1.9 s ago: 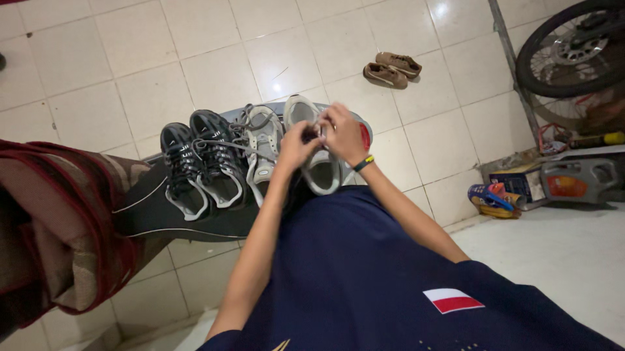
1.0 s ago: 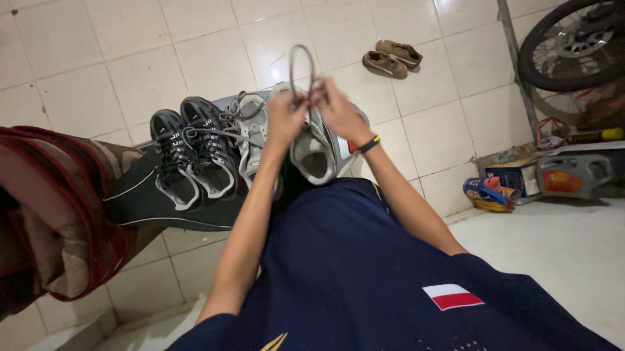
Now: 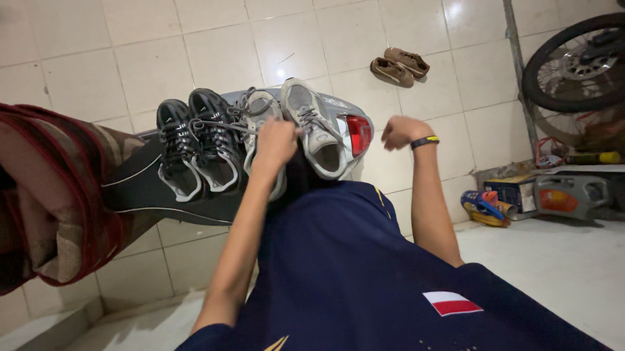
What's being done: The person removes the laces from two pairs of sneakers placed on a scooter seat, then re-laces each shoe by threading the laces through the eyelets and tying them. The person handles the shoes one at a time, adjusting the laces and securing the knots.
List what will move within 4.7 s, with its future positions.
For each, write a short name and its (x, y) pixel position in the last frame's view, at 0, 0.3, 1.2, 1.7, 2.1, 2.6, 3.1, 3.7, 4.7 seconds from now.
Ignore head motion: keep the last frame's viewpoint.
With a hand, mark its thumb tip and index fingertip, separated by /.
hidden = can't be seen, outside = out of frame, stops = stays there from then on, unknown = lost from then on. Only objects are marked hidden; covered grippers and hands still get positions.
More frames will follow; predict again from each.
grey shoelace: (309, 121) (320, 145) (306, 126) (303, 130) (294, 123) (298, 128) (302, 129) (299, 108) (310, 124)
grey and white sneaker: (314, 129) (314, 129) (314, 136) (310, 140) (310, 144) (310, 140) (311, 139) (315, 141) (309, 139)
left hand: (299, 132)/(292, 132) (352, 196)/(342, 190) (307, 130)/(303, 128) (292, 115)/(297, 118) (285, 118)/(285, 119) (247, 113)/(246, 109) (280, 132)/(275, 120) (277, 105)/(287, 106) (309, 126)/(309, 121)
right hand: (386, 141)/(386, 140) (344, 113)/(342, 110) (310, 121)/(309, 119) (300, 130)/(301, 126) (298, 120)/(297, 112) (300, 137)/(303, 132) (304, 125)/(305, 131) (298, 123)/(301, 121) (314, 125)/(317, 122)

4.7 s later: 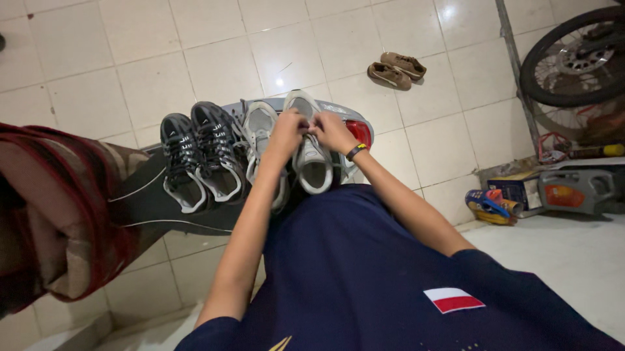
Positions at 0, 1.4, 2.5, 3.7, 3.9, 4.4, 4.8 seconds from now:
grey shoelace: (310, 129) (312, 95) (309, 124) (302, 113) (293, 107) (267, 105) (301, 128)
left hand: (309, 130)/(309, 125) (317, 114)/(316, 112) (296, 123)/(295, 122) (293, 119)/(298, 113) (280, 100)/(284, 87) (262, 96)/(268, 94) (290, 119)/(305, 107)
right hand: (314, 129)/(316, 126) (317, 99)/(312, 98) (315, 116)/(312, 111) (304, 100)/(302, 97) (295, 125)/(291, 121) (305, 115)/(288, 96) (313, 120)/(317, 116)

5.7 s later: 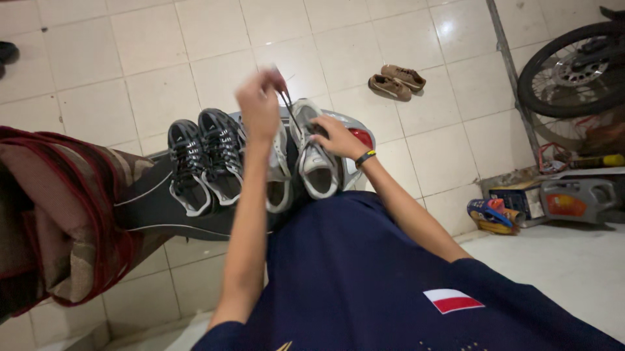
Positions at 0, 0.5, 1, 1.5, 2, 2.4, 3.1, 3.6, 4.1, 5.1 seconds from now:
grey shoelace: (292, 112) (256, 90) (356, 85) (276, 76) (339, 75) (293, 72) (252, 96) (283, 212) (304, 224) (323, 127)
grey shoelace: (252, 134) (252, 134) (252, 134) (252, 134) (252, 134) (252, 134) (252, 134) (252, 134) (252, 134) (242, 123)
left hand: (270, 82)/(281, 82) (279, 104)/(271, 105) (295, 122)/(293, 119) (271, 73)/(266, 60) (309, 109)/(307, 103) (303, 21)/(298, 19) (191, 72)/(225, 85) (294, 203)/(293, 193) (315, 242)/(315, 219) (217, 120)/(223, 109)
right hand: (313, 133)/(310, 125) (319, 123)/(322, 122) (389, 39)/(384, 39) (319, 130)/(321, 126) (369, 49)/(366, 50) unknown

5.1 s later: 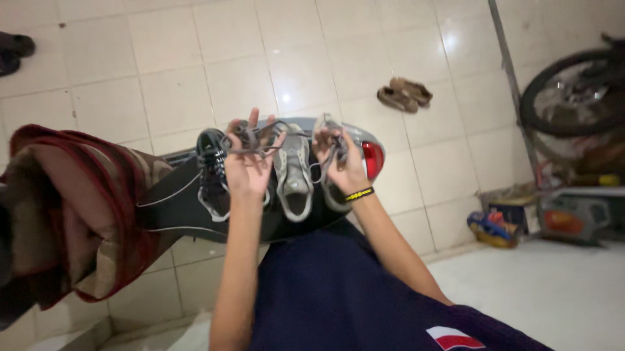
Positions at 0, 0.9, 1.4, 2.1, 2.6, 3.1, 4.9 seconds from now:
grey shoelace: (334, 146) (322, 134) (282, 173) stops
grey shoelace: (254, 138) (268, 141) (259, 164) (245, 181) (264, 180) (245, 172) (259, 170)
left hand: (230, 134)/(236, 124) (252, 139)/(258, 129) (237, 155)/(252, 141) (235, 164)/(242, 151) (234, 174)/(241, 162) (170, 149)/(176, 151) (125, 119)/(130, 119)
right hand: (346, 129)/(339, 137) (328, 124)/(320, 131) (302, 163)/(302, 144) (290, 174)/(284, 171) (313, 174)/(315, 157) (301, 170)/(304, 148) (280, 143)/(270, 145)

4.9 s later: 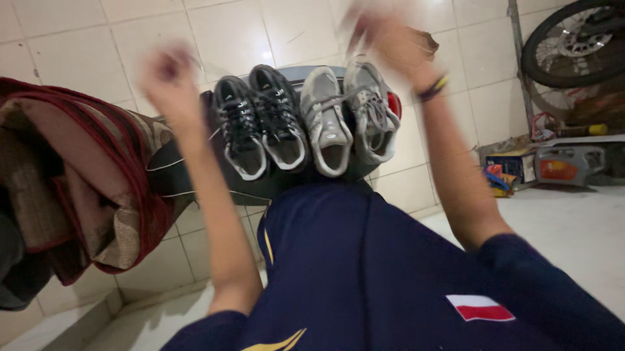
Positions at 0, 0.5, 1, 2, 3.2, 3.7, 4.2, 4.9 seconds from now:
grey shoelace: (327, 100) outside (297, 61) (304, 60) (300, 59) (301, 62) (300, 68) (297, 58)
left hand: (178, 42)/(181, 45) (295, 70)/(297, 63) (305, 100)/(302, 91) (307, 98)/(305, 85) (317, 106)/(310, 101) (309, 109)/(309, 104) (317, 106)/(315, 102) (343, 156)/(344, 152)
right hand: (347, 69)/(334, 73) (390, 38)/(383, 41) (339, 97)/(340, 93) (331, 103)/(333, 97) (328, 112)/(332, 102) (329, 105)/(331, 104) stops

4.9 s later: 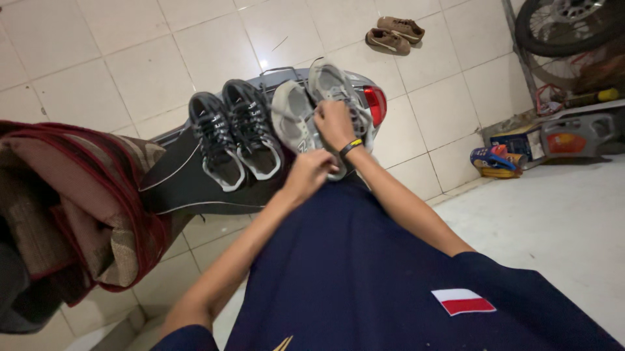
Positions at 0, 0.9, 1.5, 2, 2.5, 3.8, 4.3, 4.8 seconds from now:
grey shoelace: (278, 72) (285, 72) (300, 118) (303, 115) (309, 115) (307, 138) (322, 229) (306, 152)
grey and white sneaker: (303, 127) (308, 127) (309, 134) (309, 134) (309, 134) (304, 130) (310, 144) (307, 156)
left hand: (330, 163)/(330, 160) (313, 159)/(314, 156) (302, 125)/(302, 124) (305, 121)/(309, 122) (309, 124)/(310, 124) (308, 127)/(278, 121) (321, 128)/(278, 114) (285, 81)/(283, 86)
right hand: (316, 114)/(317, 112) (320, 122)/(315, 114) (311, 125)/(310, 122) (315, 123)/(312, 118) (317, 125)/(316, 120) (315, 164)/(319, 167) outside (336, 212)/(334, 218)

